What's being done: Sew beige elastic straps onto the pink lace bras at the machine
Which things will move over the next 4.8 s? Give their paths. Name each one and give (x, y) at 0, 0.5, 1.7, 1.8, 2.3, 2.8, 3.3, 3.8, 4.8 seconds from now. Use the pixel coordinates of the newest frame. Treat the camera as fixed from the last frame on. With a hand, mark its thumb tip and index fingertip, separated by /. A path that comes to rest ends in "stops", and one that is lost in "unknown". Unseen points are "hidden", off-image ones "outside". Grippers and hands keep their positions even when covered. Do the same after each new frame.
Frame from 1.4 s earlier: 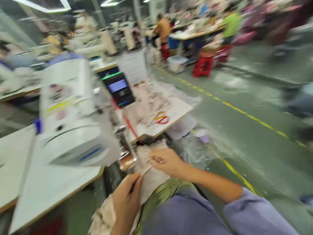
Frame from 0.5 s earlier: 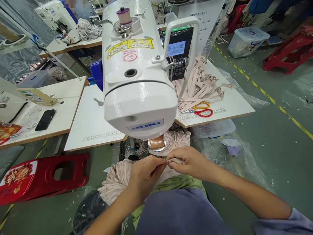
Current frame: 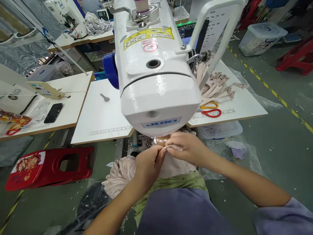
pink lace bra: (172, 166) (170, 158) (177, 156) (178, 157) (180, 156) (182, 155) (176, 154) (173, 163) (149, 166)
left hand: (162, 150)/(162, 154) (154, 151)/(161, 143) (160, 147)/(165, 140) (159, 146)/(164, 141) (158, 150)/(161, 142) (160, 150)/(164, 138) (157, 152)/(159, 142) (162, 158)/(164, 159) (142, 162)/(144, 171)
right hand: (168, 148)/(169, 153) (168, 141)/(175, 144) unknown

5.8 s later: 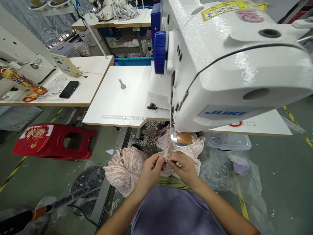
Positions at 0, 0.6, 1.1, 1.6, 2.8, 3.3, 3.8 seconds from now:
pink lace bra: (167, 164) (180, 166) (177, 167) (171, 168) (180, 164) (185, 166) (190, 169)
red and yellow scissors: (235, 124) (219, 150) (205, 173) (180, 166) (213, 155) (235, 115) (235, 115)
left hand: (164, 157)/(163, 167) (165, 156)/(163, 164) (164, 147)/(163, 153) (165, 155)/(166, 160) (159, 149)/(160, 149) unknown

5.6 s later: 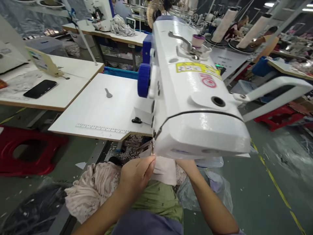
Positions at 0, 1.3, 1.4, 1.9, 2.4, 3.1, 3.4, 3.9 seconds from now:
pink lace bra: (164, 170) (181, 192) (176, 219) (121, 193) stops
pink lace bra: hidden hidden (174, 180) (169, 187) (174, 201) (165, 199) (164, 203) (161, 212)
beige elastic strap: hidden hidden hidden hidden hidden (211, 116) (219, 139) (176, 186)
left hand: (153, 161)/(154, 163) (169, 211)/(166, 213) (148, 217)/(151, 220) (129, 162)/(128, 159) (174, 202)/(173, 187) (154, 176)/(148, 162) (158, 185)/(155, 170) (166, 194)/(159, 199)
right hand: (168, 148)/(165, 145) (175, 171)/(175, 159) (177, 181)/(178, 163) (183, 178)/(182, 187) (200, 119)/(202, 121) (208, 113)/(210, 118) (218, 125)/(213, 138) (188, 166)/(182, 170)

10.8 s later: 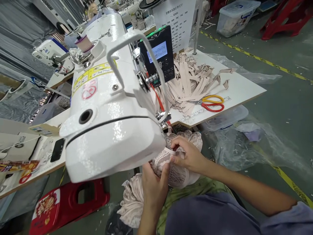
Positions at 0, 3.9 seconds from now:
pink lace bra: (175, 170) (165, 172)
beige elastic strap: (172, 152) (180, 168)
left hand: (163, 162)/(151, 155) (170, 180)/(169, 176)
right hand: (171, 159)/(172, 150) (182, 169)/(182, 167)

